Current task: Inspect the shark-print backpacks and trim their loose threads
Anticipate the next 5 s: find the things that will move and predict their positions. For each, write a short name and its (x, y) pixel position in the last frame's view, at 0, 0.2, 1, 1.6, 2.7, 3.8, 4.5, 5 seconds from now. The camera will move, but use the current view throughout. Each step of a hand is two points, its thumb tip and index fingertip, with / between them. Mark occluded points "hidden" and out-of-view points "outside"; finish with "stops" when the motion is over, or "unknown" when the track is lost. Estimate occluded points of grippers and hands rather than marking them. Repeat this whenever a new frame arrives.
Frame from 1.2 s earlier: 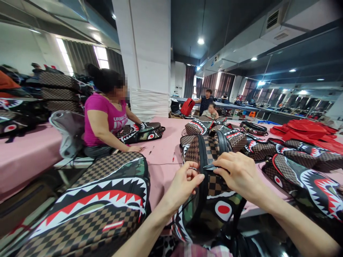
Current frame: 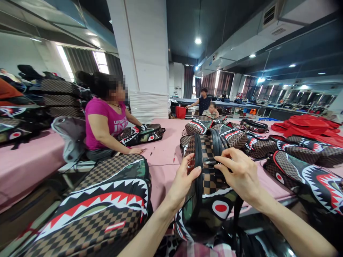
checkered shark-print backpack: (206, 186) (207, 186) (206, 186) (209, 185) (202, 184) (214, 190) (210, 188) (206, 189)
small thread snips: (212, 161) (211, 159) (208, 159) (207, 159) (237, 165) (236, 142) (245, 164) (229, 158)
left hand: (202, 166)/(198, 154) (203, 167)/(198, 154) (203, 168)/(199, 155) (203, 169)/(199, 155) (189, 161)/(187, 150) (224, 162)/(220, 149) (218, 171)/(220, 157) (217, 174)/(214, 170)
right hand: (218, 162)/(215, 159) (215, 159)/(213, 159) (212, 158)/(210, 158) (211, 158)/(210, 158) (233, 166)/(230, 161) (237, 143)/(233, 142) (243, 163)/(237, 162) (240, 159)/(235, 158)

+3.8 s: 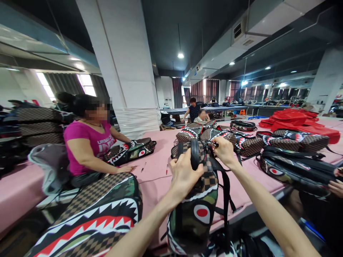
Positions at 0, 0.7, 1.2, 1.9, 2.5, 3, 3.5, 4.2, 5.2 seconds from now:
checkered shark-print backpack: (194, 194) (187, 192) (185, 194) (189, 194) (191, 192) (191, 191) (190, 193) (190, 195) (190, 195)
small thread snips: (213, 145) (220, 163) (207, 160) (217, 149) (202, 146) (191, 144) (187, 145) hidden (200, 143)
left hand: (199, 165)/(196, 153) (194, 174)/(194, 161) (194, 178)/(193, 174) (201, 171)/(196, 163) (194, 178)/(194, 167) (176, 158)/(173, 162) (175, 157)/(167, 164) (175, 160)/(172, 162) (178, 159)/(175, 162)
right hand: (215, 146)/(211, 145) (219, 163)/(213, 163) (217, 160)/(213, 159) (206, 145)/(203, 150) (182, 152)/(187, 157) (183, 148)/(188, 154) (180, 150)/(184, 155) (179, 152)/(176, 151) (193, 148)/(189, 140)

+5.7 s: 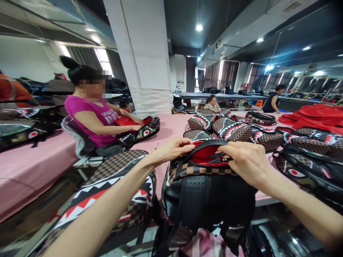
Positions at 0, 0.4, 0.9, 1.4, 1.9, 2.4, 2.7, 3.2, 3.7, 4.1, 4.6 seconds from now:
checkered shark-print backpack: (208, 194) (207, 192) (208, 191) (208, 190) (208, 190) (218, 185) (216, 182) (229, 177) (222, 180) (226, 187) (213, 189)
small thread snips: (221, 158) (216, 155) (209, 158) (207, 157) (246, 149) (230, 134) (231, 142) (230, 147) (228, 142) (235, 139) (254, 160)
left hand: (196, 147)/(193, 152) (200, 146)/(194, 153) (200, 152)/(193, 155) (199, 153)/(192, 154) (198, 146)/(194, 151) (200, 143)/(195, 151) (202, 144)/(193, 151) (211, 158)/(207, 157) unknown
right hand: (230, 153)/(219, 152) (222, 157)/(220, 148) (211, 156)/(209, 156) (210, 155)/(207, 157) (233, 155)/(233, 139) (223, 139)/(217, 142) (225, 148)/(216, 141) (225, 151)/(219, 141) (224, 144)/(218, 141) (233, 140)/(229, 136) (246, 164)/(238, 171)

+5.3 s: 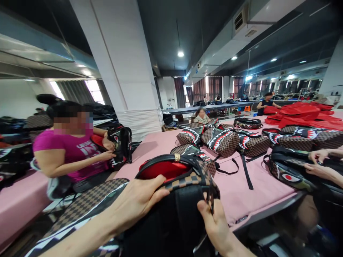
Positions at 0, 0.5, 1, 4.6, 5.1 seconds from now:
checkered shark-print backpack: (171, 211) (170, 218) (175, 214) (189, 219) (182, 220)
small thread snips: (210, 201) (213, 206) (220, 183) (200, 170) (183, 176)
left hand: (164, 189)/(160, 192) (171, 178)/(164, 196) (139, 215)/(143, 239) unknown
right hand: (199, 205)/(196, 201) (204, 205)/(200, 208) (208, 185)/(206, 186) (201, 171)/(201, 168) (186, 175)/(184, 172)

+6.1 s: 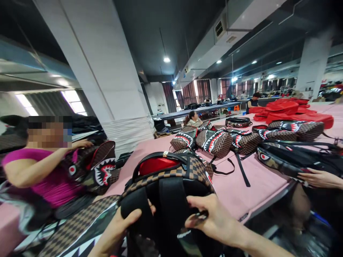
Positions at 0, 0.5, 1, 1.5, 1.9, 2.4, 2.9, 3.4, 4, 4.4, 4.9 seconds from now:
checkered shark-print backpack: (166, 207) (177, 214) (182, 229) (191, 250) (190, 252) (194, 248) (192, 251) (191, 248) (190, 243) stops
small thread snips: (200, 216) (188, 243) (238, 189) (208, 219) (221, 235) (227, 242) (225, 238) (193, 245) (196, 240) (200, 254) (192, 242)
left hand: (144, 207)/(149, 205) (145, 217)/(148, 216) (159, 190)/(168, 182) (169, 229)/(179, 228) outside outside outside (176, 237)/(186, 240) (183, 237)/(183, 231) (184, 236)/(185, 232) (184, 239)/(183, 239)
right hand: (182, 227)/(182, 219) (176, 237)/(181, 231) (207, 183)/(207, 180) (201, 225)/(206, 228) (212, 237)/(218, 244) (216, 247)/(221, 250) (216, 242)/(217, 239) (181, 252)/outside (187, 240)/(187, 241) (193, 256)/outside (191, 241)/(186, 247)

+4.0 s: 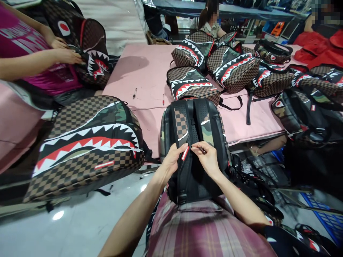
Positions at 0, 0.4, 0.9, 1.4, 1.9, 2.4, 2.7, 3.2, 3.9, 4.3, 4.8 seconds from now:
small thread snips: (202, 150) (203, 158) (197, 150) (202, 150) (200, 147) (195, 153) (208, 147) (199, 150) stops
right hand: (193, 148)/(192, 148) (196, 157)/(196, 161) (196, 149)/(191, 151) (195, 149)/(194, 149) (197, 147)/(196, 149) (199, 149)/(197, 150) (204, 145)/(205, 144) (204, 151)/(203, 149) stops

